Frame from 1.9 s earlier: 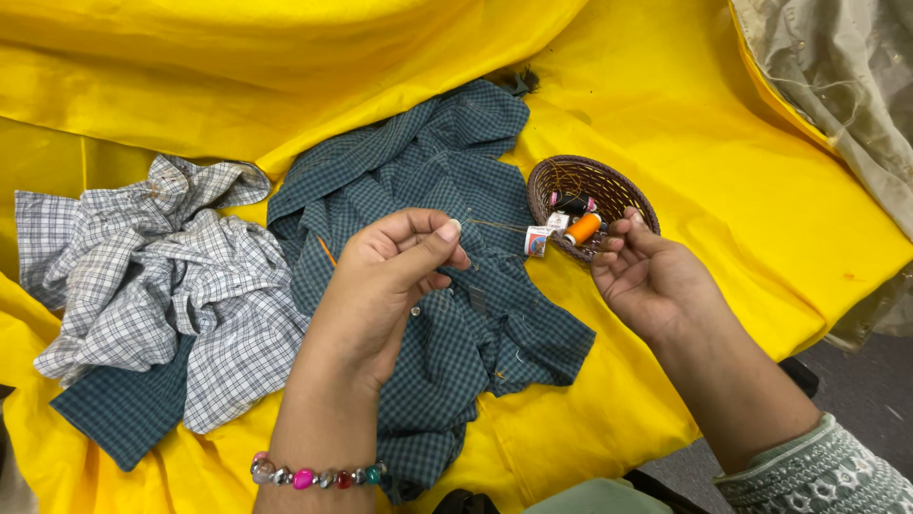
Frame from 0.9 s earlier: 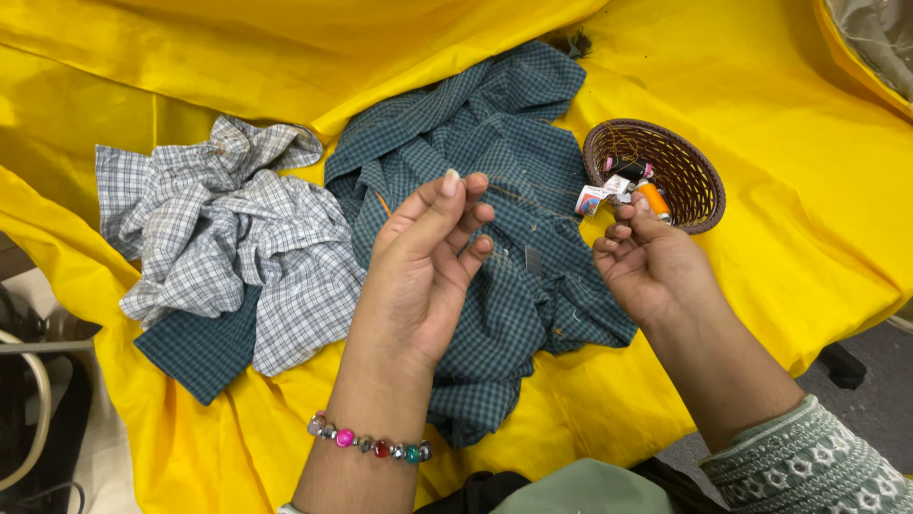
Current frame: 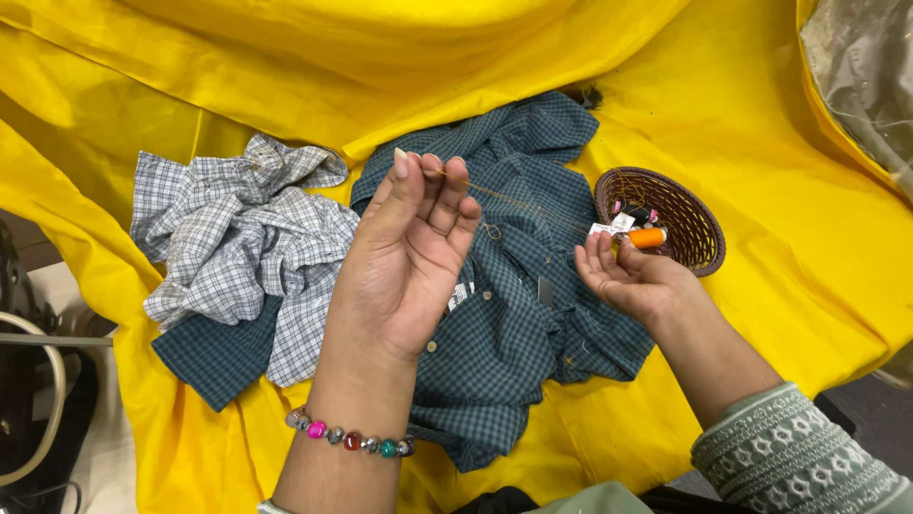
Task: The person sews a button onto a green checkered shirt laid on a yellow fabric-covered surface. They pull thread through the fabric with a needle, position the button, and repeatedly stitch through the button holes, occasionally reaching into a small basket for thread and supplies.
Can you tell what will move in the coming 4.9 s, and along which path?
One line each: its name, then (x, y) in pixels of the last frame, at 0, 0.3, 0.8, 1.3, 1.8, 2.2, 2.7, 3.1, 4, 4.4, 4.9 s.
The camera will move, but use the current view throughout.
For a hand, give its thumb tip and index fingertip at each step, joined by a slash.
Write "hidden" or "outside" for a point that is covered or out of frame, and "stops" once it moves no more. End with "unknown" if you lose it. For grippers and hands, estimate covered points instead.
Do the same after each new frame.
orange thread with needle: (506, 201) (510, 202) (489, 206) (454, 207) (500, 267) (521, 283) (570, 247) (583, 257) (497, 214) (473, 248) (442, 243)
left hand: (400, 161)/(421, 166) (394, 164)/(411, 171) (337, 164)/(353, 169) (224, 168)/(236, 169) (349, 157)/(361, 166) (469, 182)/(463, 191) (551, 226)/(559, 241) (551, 230)/(557, 244) (393, 164)/(373, 156) (341, 146)/(337, 166) (259, 154)/(255, 187)
right hand: (626, 247)/(611, 235) (614, 228)/(600, 210) (650, 240)/(648, 226) (668, 239)/(663, 226) (669, 239)/(668, 225) (644, 214)/(636, 203) (609, 211)/(610, 209) (604, 251)/(598, 262) (656, 247)/(653, 235) (658, 257)/(649, 249) (645, 247)/(640, 241)

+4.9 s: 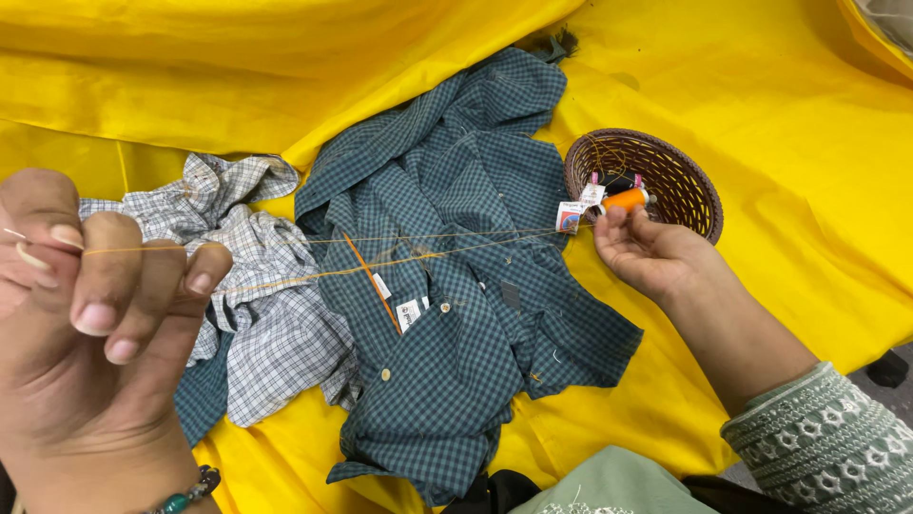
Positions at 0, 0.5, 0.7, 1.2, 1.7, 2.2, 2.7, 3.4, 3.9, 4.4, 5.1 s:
orange thread with needle: (378, 261) (403, 261) (412, 248) (415, 199) (389, 194) (392, 236) (382, 170) (353, 226) (330, 241) (339, 244) (348, 211)
left hand: (54, 254)/(70, 287) (155, 185)/(157, 199) (204, 135)/(194, 148) (123, 184)/(122, 199) (16, 196)/(35, 204) (89, 164)/(95, 176) (16, 64)/(35, 98) outside/(3, 150) outside outside/(24, 90) (77, 195)/(88, 215)
right hand: (637, 211)/(630, 204) (662, 195)/(656, 184) (658, 182)/(643, 184) (730, 181)/(719, 184) (711, 167)/(703, 169) (684, 165)/(672, 164) (691, 141)/(725, 124) (660, 181)/(670, 156) (411, 226)/(397, 185) (392, 260)/(389, 277) (467, 172)/(458, 195)

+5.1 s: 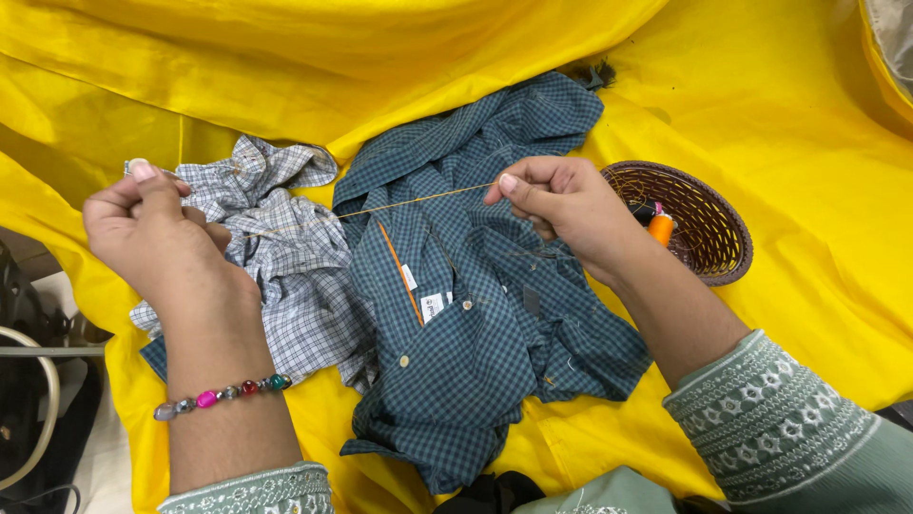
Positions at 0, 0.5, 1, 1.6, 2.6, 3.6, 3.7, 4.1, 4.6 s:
orange thread with needle: (385, 207) (396, 191) (469, 197) (563, 159) (549, 141) (546, 135) (546, 137) (549, 131) (543, 127)
left hand: (140, 165)/(147, 185) (102, 176)/(102, 190) (314, 202)/(276, 181) (530, 195)/(542, 200) (530, 132)/(541, 134) (529, 120)/(522, 127) (529, 118)/(522, 123) (536, 108)/(529, 125) (528, 95)/(518, 118)
right hand: (503, 182)/(492, 203) (586, 133)/(580, 152) (648, 81)/(643, 106) (675, 40)/(668, 69) (564, 138)/(573, 116) (555, 135)/(559, 135) (566, 133)/(566, 136) (570, 132)/(556, 128) (576, 122)/(559, 129)

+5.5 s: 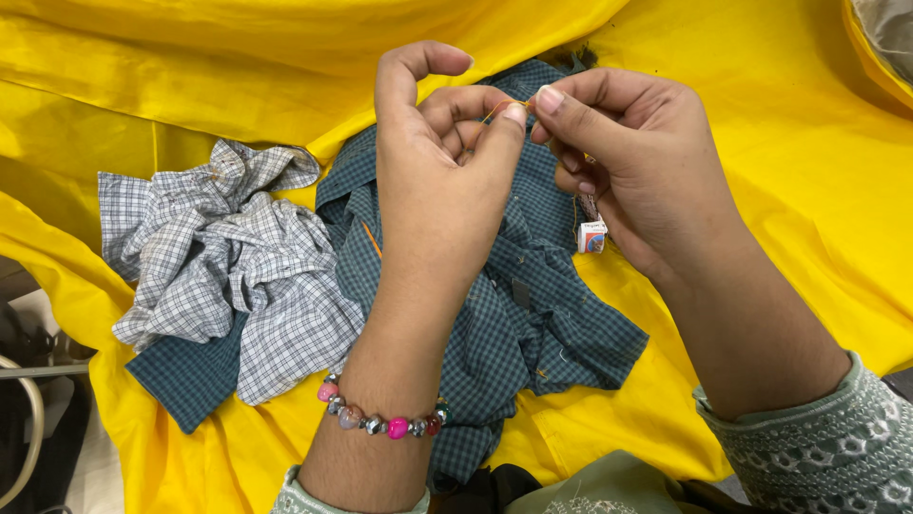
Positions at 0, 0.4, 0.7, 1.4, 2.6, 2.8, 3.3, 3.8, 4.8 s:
orange thread with needle: (526, 107) (531, 102) (528, 101) (540, 103) (526, 114) (526, 114) (537, 104) (507, 112) (456, 167)
left hand: (515, 107)/(462, 60) (510, 102)/(437, 48) (505, 101)/(424, 48) (531, 102)/(442, 58) (513, 92)/(418, 59) (506, 93)/(413, 56) (503, 95)/(413, 56) (449, 92)/(375, 52) (278, 179)/(230, 164)
right hand: (554, 100)/(544, 109) (550, 99)/(545, 101) (555, 106)/(567, 74) (547, 109)/(562, 101) (540, 117)/(544, 101) (549, 106)/(553, 93) (580, 99)/(551, 121) (626, 77)/(602, 130) (643, 149)/(637, 165)

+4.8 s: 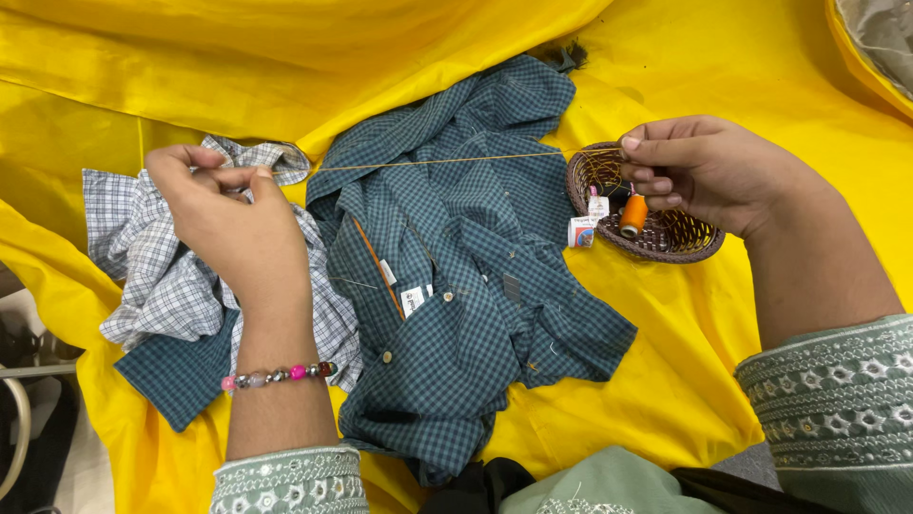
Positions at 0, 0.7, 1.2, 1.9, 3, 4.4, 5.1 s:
orange thread with needle: (442, 161) (459, 208) (498, 241) (566, 185) (456, 151) (557, 236) (498, 149)
left hand: (259, 172)/(207, 157) (314, 237)/(305, 227) (461, 197)/(447, 166) (565, 193)/(567, 196) (265, 141)/(283, 137) (559, 242)/(553, 248) (404, 130)/(412, 130)
right hand: (633, 144)/(627, 160) (607, 144)/(627, 160) (579, 161)/(578, 173) (581, 146)/(581, 162) (693, 178)/(691, 183) (545, 239)/(560, 247) (656, 182)/(650, 190)

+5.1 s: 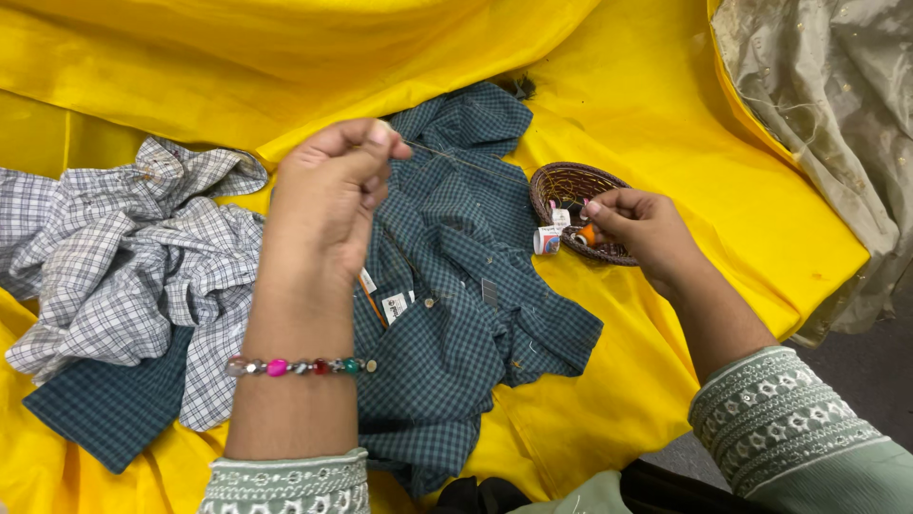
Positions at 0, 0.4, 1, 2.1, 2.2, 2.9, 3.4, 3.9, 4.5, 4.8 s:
orange thread with needle: (464, 163) (438, 157) (539, 192) (547, 193) (544, 188) (493, 219) (469, 248) (556, 183) (533, 206) (545, 219)
left hand: (384, 131)/(391, 133) (296, 137)/(297, 143) (514, 190)/(515, 194) (538, 193)/(547, 199) (537, 191)/(547, 199) (491, 193)/(498, 201) (306, 214)/(264, 172) (558, 174)/(561, 185) (512, 199)/(512, 205) (545, 216)/(546, 222)
right hand: (592, 206)/(585, 213) (654, 181)/(649, 187) (592, 165)/(591, 183) (567, 174)/(554, 183) (558, 178)/(551, 186) (580, 158)/(579, 169) (609, 142)/(606, 149) (568, 167)/(572, 166) (601, 205)/(593, 199) (560, 228)/(551, 213)

